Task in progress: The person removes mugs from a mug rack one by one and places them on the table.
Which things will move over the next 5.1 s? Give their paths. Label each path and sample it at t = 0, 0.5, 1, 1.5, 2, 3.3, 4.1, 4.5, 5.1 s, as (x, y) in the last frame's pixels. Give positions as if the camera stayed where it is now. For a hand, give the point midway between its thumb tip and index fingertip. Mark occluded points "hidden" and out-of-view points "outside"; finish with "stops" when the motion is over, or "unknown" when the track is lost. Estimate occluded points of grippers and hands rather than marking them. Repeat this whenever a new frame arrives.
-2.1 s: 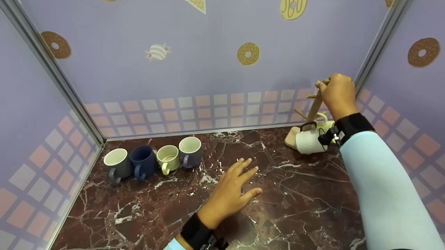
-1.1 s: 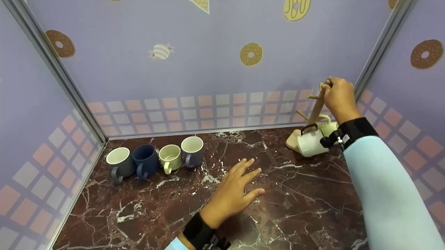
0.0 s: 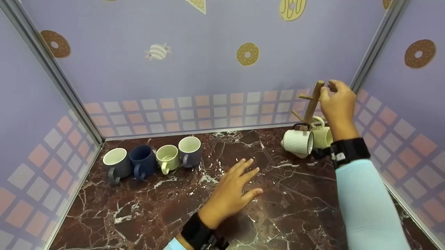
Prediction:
white ribbed mug with black handle: (298, 142) (298, 142) (298, 142) (298, 141) (302, 142) (260, 150) (245, 160) (246, 159) (232, 153)
right hand: (323, 83) (324, 117) (306, 140) (303, 138) (309, 137) (261, 139) (241, 154) (242, 153) (243, 145)

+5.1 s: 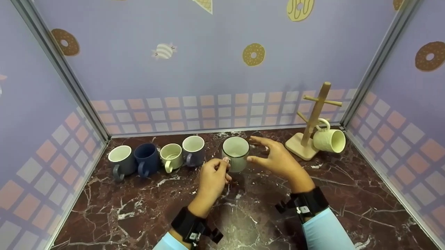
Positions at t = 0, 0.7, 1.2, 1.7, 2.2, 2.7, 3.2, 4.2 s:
white ribbed mug with black handle: (236, 153) (220, 153) (217, 155) (217, 151) stops
left hand: (227, 160) (215, 159) (214, 160) (214, 160) (218, 160) (216, 153) (238, 156) (258, 172)
right hand: (246, 145) (244, 148) (240, 150) (240, 152) (239, 153) (241, 151) (254, 138) (315, 76)

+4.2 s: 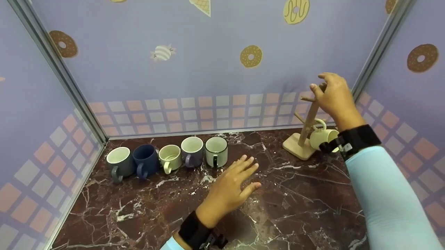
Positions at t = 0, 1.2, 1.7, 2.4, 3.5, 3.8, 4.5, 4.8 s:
large pale yellow mug: (323, 140) (324, 141) (319, 149) (303, 146) (300, 144) stops
left hand: (257, 171) (267, 184) (267, 184) (267, 185) (263, 183) stops
right hand: (312, 77) (317, 83) (316, 87) (318, 86) (326, 113) (320, 127) (299, 142) (299, 142)

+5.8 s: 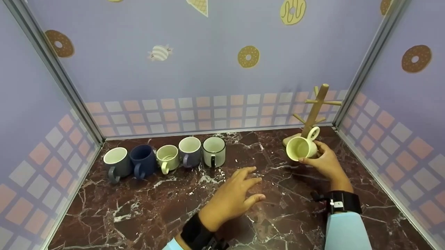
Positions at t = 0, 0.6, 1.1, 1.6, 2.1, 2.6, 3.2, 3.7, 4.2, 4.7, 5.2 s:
large pale yellow mug: (301, 149) (303, 152) (277, 149) (245, 149) (224, 146) (220, 149) (216, 148) (214, 157) (218, 150) (237, 132) (243, 138)
left hand: (260, 184) (260, 184) (252, 171) (235, 156) (218, 148) (217, 146) (215, 146) (211, 153) (210, 146) stops
right hand: (303, 146) (305, 150) (276, 147) (247, 147) (225, 147) (223, 149) (238, 136) (239, 153) (244, 151) (253, 141) (245, 150)

